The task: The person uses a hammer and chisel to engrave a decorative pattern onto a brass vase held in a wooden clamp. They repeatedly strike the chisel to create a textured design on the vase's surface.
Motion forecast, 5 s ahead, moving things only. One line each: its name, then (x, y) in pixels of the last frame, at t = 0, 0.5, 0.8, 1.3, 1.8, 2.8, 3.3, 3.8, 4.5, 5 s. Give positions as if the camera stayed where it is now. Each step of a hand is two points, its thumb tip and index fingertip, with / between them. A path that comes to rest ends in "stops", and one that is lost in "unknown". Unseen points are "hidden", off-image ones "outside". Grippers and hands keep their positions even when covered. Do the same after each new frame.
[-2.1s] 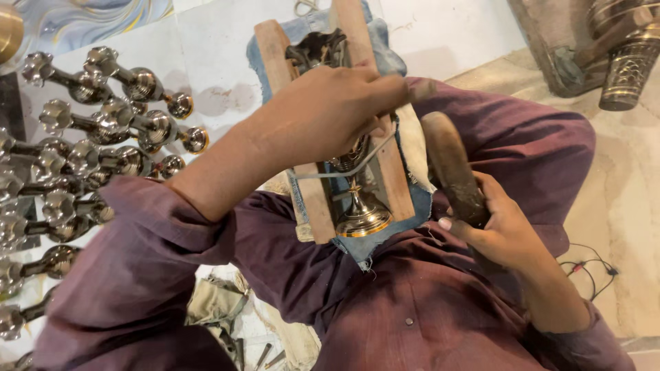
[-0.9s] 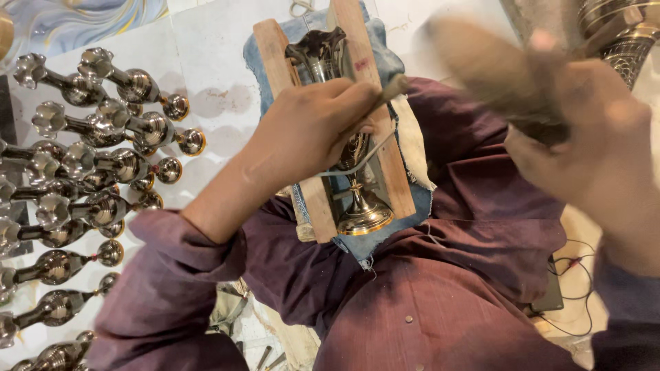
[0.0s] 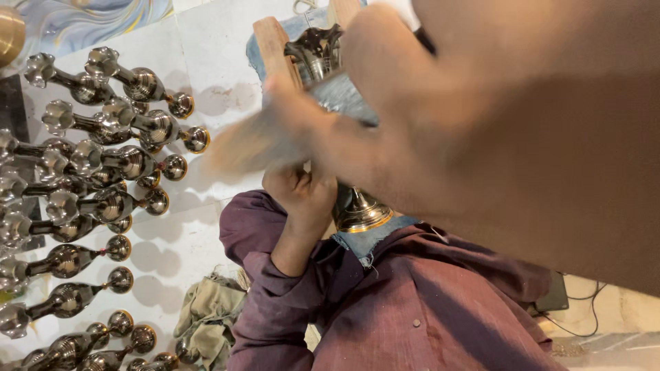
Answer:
wooden mallet stick: (315, 113) (463, 79) (472, 102) (561, 104) (536, 154) (396, 65) (294, 150) (464, 78) (554, 135) (485, 119)
engraving chisel: (355, 103) (383, 96) (396, 97) (410, 113) (400, 135) (317, 127) (337, 124) (360, 121) (387, 134) (373, 142)
left hand: (324, 145)/(306, 141) (375, 115)/(380, 91) (378, 112)/(391, 89) (393, 129)/(405, 109) (370, 139)/(420, 131) (333, 137)/(316, 132) (316, 153)/(311, 149) (361, 134)/(360, 113) (367, 146)/(388, 124) (353, 149)/(370, 135)
right hand: (383, 123)/(290, 54) (479, 143)/(493, 67) (489, 144)/(501, 78) (496, 145)/(533, 100) (471, 164)/(514, 133) (501, 79)/(448, 13) (389, 128)/(309, 80) (507, 131)/(505, 46) (503, 150)/(533, 114) (507, 144)/(524, 95)

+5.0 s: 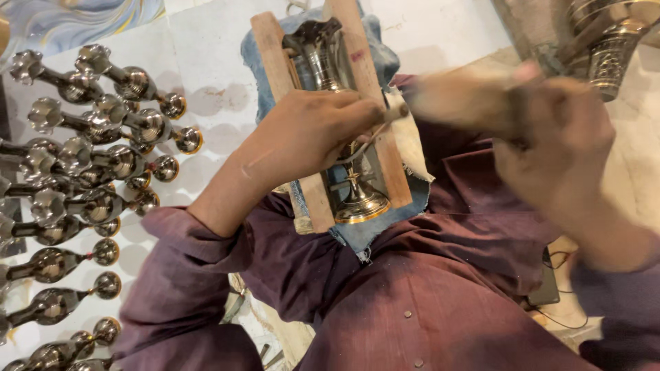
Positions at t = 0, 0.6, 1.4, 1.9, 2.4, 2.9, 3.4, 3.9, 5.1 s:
wooden mallet stick: (480, 106) (322, 98) (430, 42) (476, 35) (470, 111) (520, 54) (347, 108) (465, 78) (333, 68)
engraving chisel: (377, 125) (358, 120) (330, 114) (353, 118) (378, 134) (345, 131) (315, 157) (363, 133) (278, 128)
left hand: (357, 133)/(375, 118) (317, 144)/(322, 137) (341, 127)/(334, 112) (357, 130)/(358, 102) (365, 143)/(381, 127) (340, 144)/(346, 125) (331, 147)/(324, 144) (366, 144)/(367, 124) (303, 122)/(280, 119)
right hand: (501, 131)/(516, 81) (426, 104)/(371, 52) (454, 106)/(467, 35) (512, 69)/(513, 26) (491, 87)/(515, 67) (500, 64)/(500, 34) (456, 62)/(412, 29) (509, 80)/(518, 67) (420, 58)/(427, 23)

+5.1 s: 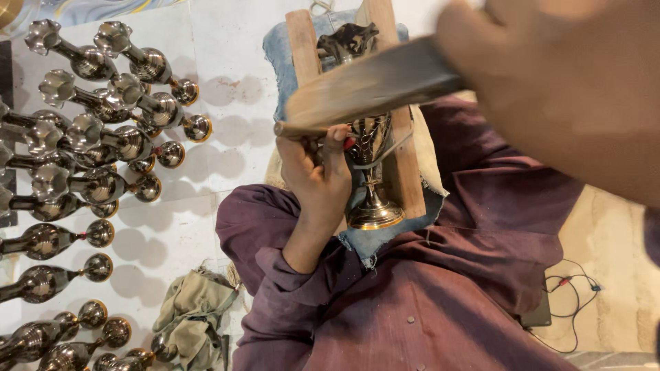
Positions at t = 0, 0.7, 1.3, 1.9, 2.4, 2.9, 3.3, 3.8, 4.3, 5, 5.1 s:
wooden mallet stick: (382, 82) (383, 43) (497, 54) (563, 46) (596, 56) (426, 49) (325, 44) (238, 57) (467, 40) (567, 40) (518, 60)
engraving chisel: (312, 133) (337, 111) (371, 119) (335, 118) (391, 116) (350, 109) (310, 120) (310, 113) (363, 103) (360, 89) (374, 101)
left hand: (339, 129)/(316, 124) (362, 122)/(345, 118) (378, 136)/(373, 106) (359, 121)/(347, 115) (375, 129)/(388, 111) (362, 123)/(346, 107) (337, 116)/(325, 117) (335, 113)/(322, 113) (370, 117)/(367, 89) (366, 110)/(360, 89) (371, 119)/(374, 93)
right hand: (469, 83)/(484, 52) (487, 48)/(480, 15) (528, 72)/(544, 31) (508, 93)/(533, 44) (522, 88)/(549, 72) (507, 53)/(512, 22) (462, 56)/(444, 34) (442, 53)/(423, 34) (526, 63)/(521, 33) (532, 79)/(576, 39) (538, 92)/(567, 62)

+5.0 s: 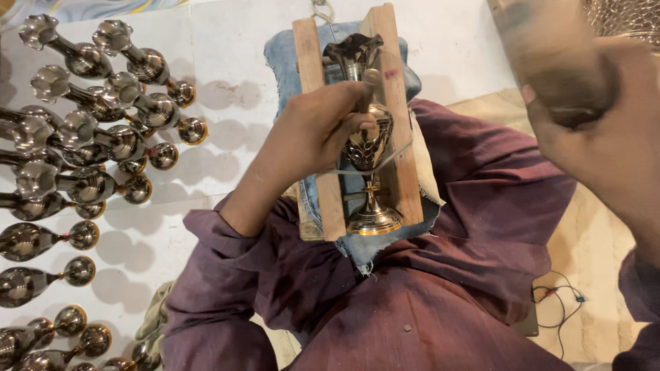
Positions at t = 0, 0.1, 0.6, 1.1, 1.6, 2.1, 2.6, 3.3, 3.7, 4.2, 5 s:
wooden mallet stick: (559, 62) (513, 78) (477, 59) (343, 15) (241, 48) (322, 13) (329, 18) (512, 128) (482, 189) (482, 166) (523, 175)
engraving chisel: (366, 97) (379, 110) (371, 107) (326, 108) (304, 115) (325, 102) (324, 106) (215, 197) (249, 183) (380, 160) (407, 166)
left hand: (370, 117)/(366, 97) (375, 126)/(379, 102) (374, 125)/(369, 102) (342, 119)/(334, 113) (328, 118)/(319, 121) (347, 115)/(333, 111) (340, 116)/(331, 118) (232, 187)/(225, 190) (270, 180)/(263, 181) (385, 170)/(380, 146) (386, 169)/(419, 160)
right hand: (527, 96)/(566, 61) (531, 108)/(558, 82) (521, 77)/(528, 44) (444, 39)/(454, 22) (408, 52)/(415, 37) (439, 39)/(447, 25) (441, 37)/(444, 11) (474, 169)/(496, 132) (464, 206)/(474, 184) (500, 211)/(519, 160) (504, 203)/(551, 166)

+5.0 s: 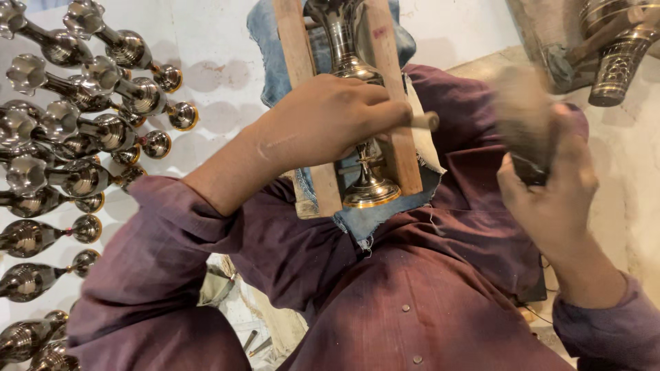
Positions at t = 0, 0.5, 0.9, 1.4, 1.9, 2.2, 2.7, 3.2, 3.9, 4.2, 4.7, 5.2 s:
wooden mallet stick: (526, 126) (556, 144) (478, 122) (515, 77) (487, 57) (474, 2) outside outside outside (337, 6) outside (548, 41)
engraving chisel: (397, 122) (403, 133) (389, 124) (290, 86) (326, 51) (333, 36) (368, 35) (400, 59) (318, 46) (308, 71) (340, 48) (389, 65)
left hand: (375, 128)/(409, 113) (381, 135)/(403, 123) (365, 130)/(391, 116) (317, 85)/(312, 79) (353, 60)/(328, 55) (359, 52)/(331, 48) (376, 57)/(360, 35) (389, 77)/(400, 54) (345, 60)/(324, 55) (334, 66)/(314, 63) (358, 61)/(337, 51) (389, 80)/(387, 59)
right hand: (506, 159)/(557, 112) (500, 151)/(515, 142) (516, 135)/(533, 94) (519, 122)/(563, 35) (495, 104)/(514, 43) (532, 52)/outside (530, 33)/outside (513, 52)/(554, 8) (503, 16)/outside (466, 0)/outside outside (533, 60)/(555, 20)

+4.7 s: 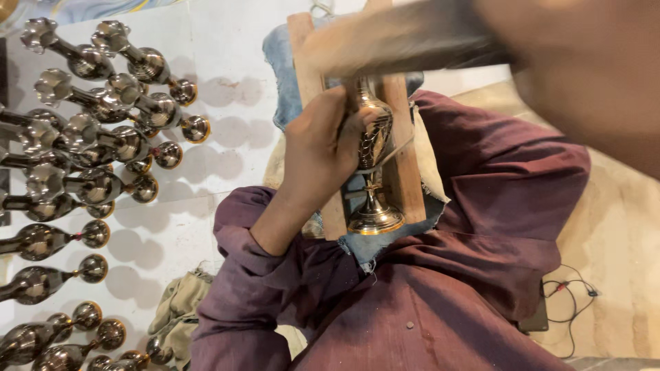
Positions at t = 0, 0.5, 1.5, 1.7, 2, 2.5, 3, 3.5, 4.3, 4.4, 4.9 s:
wooden mallet stick: (412, 39) (550, 104) (520, 89) (585, 63) (490, 37) (376, 56) (430, 31) (517, 136) outside outside outside
engraving chisel: (353, 101) (398, 117) (399, 95) (404, 96) (375, 90) (341, 116) (359, 97) (226, 124) (306, 38) (305, 38) (306, 25)
left hand: (369, 113)/(350, 104) (397, 131)/(396, 112) (396, 116)/(394, 86) (398, 115)/(393, 93) (383, 112)/(374, 89) (365, 119)/(349, 121) (376, 115)/(365, 106) (256, 126)/(250, 122) (332, 34)/(311, 36) (330, 33)/(310, 34) (331, 25)/(316, 28)
right hand: (512, 51)/(499, 15) (536, 118)/(556, 86) (516, 127)/(550, 97) (530, 104)/(569, 72) (555, 69)/(565, 37) (481, 57)/(475, 35) (500, 66)/(504, 16) (484, 156)/(524, 108) outside outside outside

